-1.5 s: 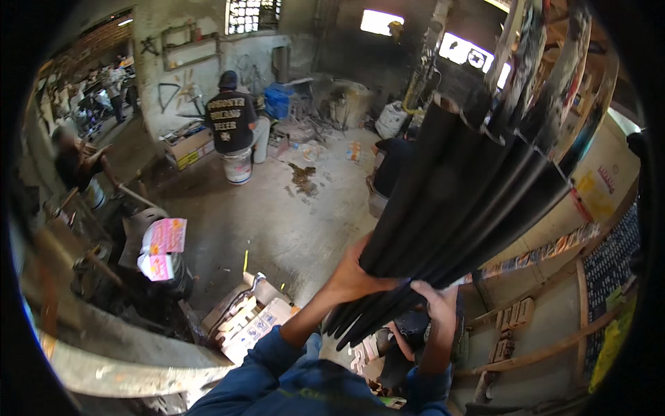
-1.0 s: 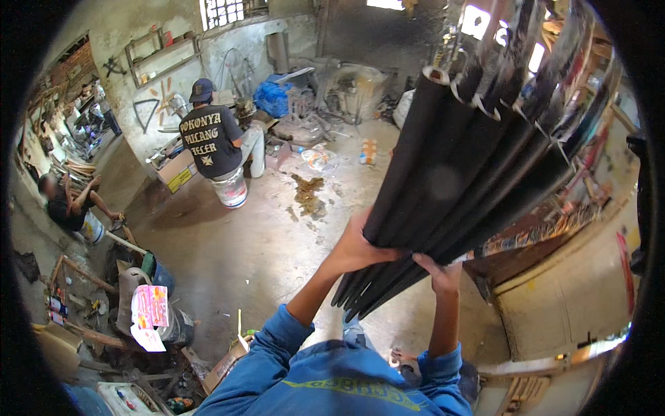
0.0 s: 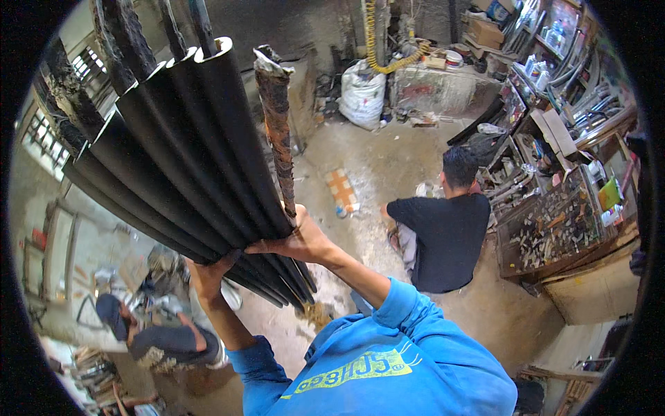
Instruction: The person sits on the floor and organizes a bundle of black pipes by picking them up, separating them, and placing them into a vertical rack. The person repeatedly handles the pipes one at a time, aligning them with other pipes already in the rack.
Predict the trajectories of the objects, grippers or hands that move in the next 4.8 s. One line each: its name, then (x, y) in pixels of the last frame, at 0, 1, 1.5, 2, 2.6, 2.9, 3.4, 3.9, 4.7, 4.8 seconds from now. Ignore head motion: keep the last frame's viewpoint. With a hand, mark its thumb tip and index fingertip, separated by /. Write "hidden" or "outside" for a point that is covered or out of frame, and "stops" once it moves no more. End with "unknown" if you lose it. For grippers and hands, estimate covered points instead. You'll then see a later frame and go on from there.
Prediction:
bundle of black pipes: (203, 182) (319, 3) outside (443, 7) (465, 40) (465, 62) (464, 80) stops
paint-stained wooden stick: (279, 140) (356, 3) (427, 4) (467, 16) (479, 44) (479, 65) hidden hidden hidden hidden
left hand: (234, 251)/(200, 223) (316, 25)/(314, 20) (393, 14)/(390, 11) (442, 24)/(438, 20) (462, 53)/(459, 51) (464, 76)/(460, 73) (463, 92)/(456, 88) stops
right hand: (251, 252)/(246, 209) (318, 24)/(332, 19) (395, 13)/(403, 12) (444, 25)/(450, 23) (466, 53)/(468, 51) (467, 74)/(469, 72) (465, 92)/(468, 89) (465, 98)/(468, 96) (473, 93)/(470, 98) (474, 88)/(470, 94)

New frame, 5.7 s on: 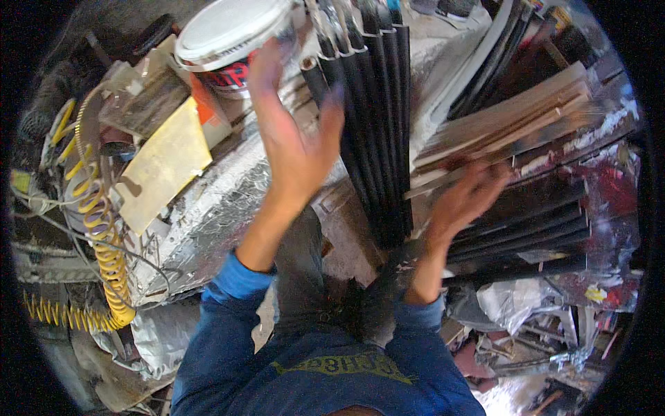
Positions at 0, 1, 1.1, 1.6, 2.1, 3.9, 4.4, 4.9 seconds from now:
paint-stained wooden stick: hidden (405, 11) (450, 20) (530, 129) hidden (396, 322) (419, 305) (444, 327)
black pipe: hidden hidden (406, 198) (436, 174) (402, 170) hidden hidden hidden
left hand: (327, 97)/(276, 58) (347, 86)/(377, 40) (403, 143)/(406, 30) (463, 167)/(449, 140) (408, 124)/(402, 79) (284, 51)/(248, 31) unknown
right hand: (476, 167)/(474, 163) (411, 76)/(450, 41) (415, 26)/outside unknown

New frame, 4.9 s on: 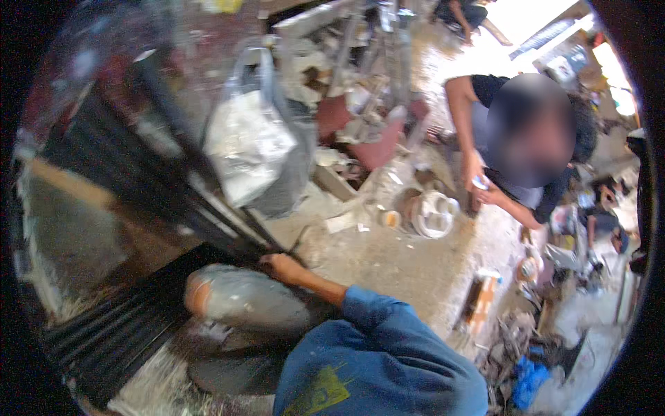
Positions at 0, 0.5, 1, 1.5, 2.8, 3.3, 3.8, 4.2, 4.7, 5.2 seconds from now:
black pipe: hidden hidden hidden hidden hidden hidden hidden hidden (102, 329) (109, 348)
right hand: (269, 268)/(264, 263) (178, 288)/(173, 281) (101, 321)/(94, 314) (119, 331)/(110, 320) (143, 312)/(140, 307) (144, 309)/(139, 302) (95, 349)/(79, 321) unknown

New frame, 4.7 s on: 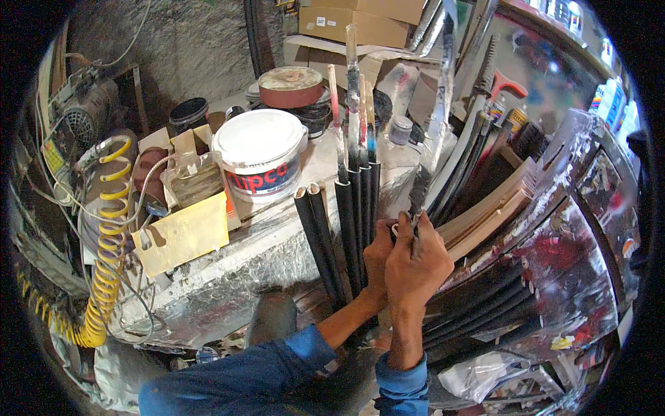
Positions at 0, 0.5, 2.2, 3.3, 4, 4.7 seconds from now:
bunch of paint-stained sticks: (436, 130) (439, 6) (472, 163) (566, 215) (472, 158) (440, 84)
black pipe: hidden hidden (410, 279) (362, 263) hidden hidden
left hand: (410, 232)/(395, 223) (405, 234)/(391, 207) (434, 258)/(431, 215) (371, 211)/(379, 190) (368, 219)/(367, 195) (389, 178)/(381, 145)

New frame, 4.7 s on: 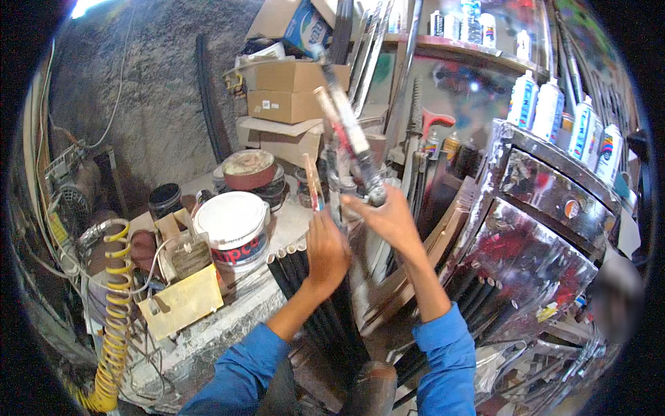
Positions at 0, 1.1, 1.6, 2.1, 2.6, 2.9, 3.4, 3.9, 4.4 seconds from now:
bunch of paint-stained sticks: (359, 151) (476, 100) (429, 318) (370, 358) (385, 345) (419, 296) (400, 195) (460, 176) (489, 236)
black pipe: hidden hidden hidden hidden hidden hidden (375, 302) (378, 310) (341, 304)
left hand: (337, 231)/(326, 206) (358, 251)/(347, 240) (334, 246)/(329, 224) (316, 238)/(312, 234) (319, 234)/(308, 229) (326, 225)/(311, 224) (389, 267)/(377, 241) (394, 266)/(387, 250) (334, 243)/(334, 230)
right hand: (352, 197)/(361, 196) (464, 104)/(467, 94) (381, 339)/(384, 331) (338, 389)/(344, 391) (345, 387)/(354, 380) (385, 319)/(395, 309) (384, 231)/(391, 226) (475, 81)/(486, 68) (485, 203)/(486, 202)

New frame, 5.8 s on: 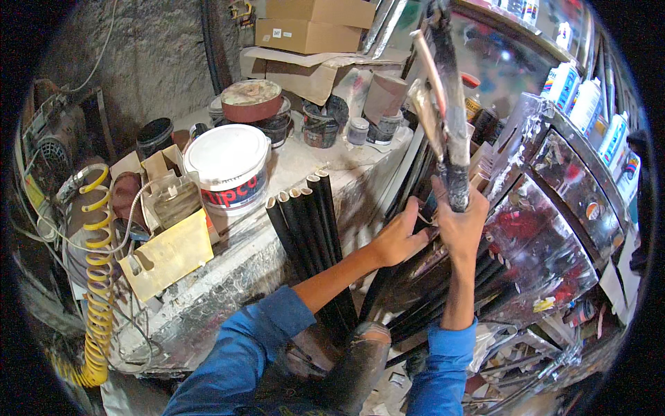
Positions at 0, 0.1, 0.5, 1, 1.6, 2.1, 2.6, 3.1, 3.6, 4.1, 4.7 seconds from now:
bunch of paint-stained sticks: (447, 140) (452, 144) (435, 151) (560, 128) (531, 300) (513, 294) (450, 309) (304, 288) (282, 295) (258, 297) (241, 290)
black pipe: (384, 272) (385, 273) (397, 270) (381, 259) (356, 252) (342, 253) hidden hidden hidden hidden hidden
left hand: (426, 233)/(414, 197) (427, 233)/(413, 195) (428, 233)/(418, 199) (416, 210)/(405, 188) (379, 180)/(369, 159) (349, 178)/(347, 161) (379, 218)/(383, 185) (317, 331)/(323, 307) (299, 344)/(294, 325) (293, 354)/(289, 331) (276, 342)/(269, 327)
right hand: (438, 190)/(442, 186) (442, 189)/(446, 185) (443, 195)/(448, 189) (581, 98)/(586, 82) (564, 261)/(574, 250) (535, 261)/(555, 251) (455, 280)/(460, 267) (432, 332)/(429, 319) (345, 386)/(343, 382) (340, 381)/(339, 377) (339, 383)/(339, 376)

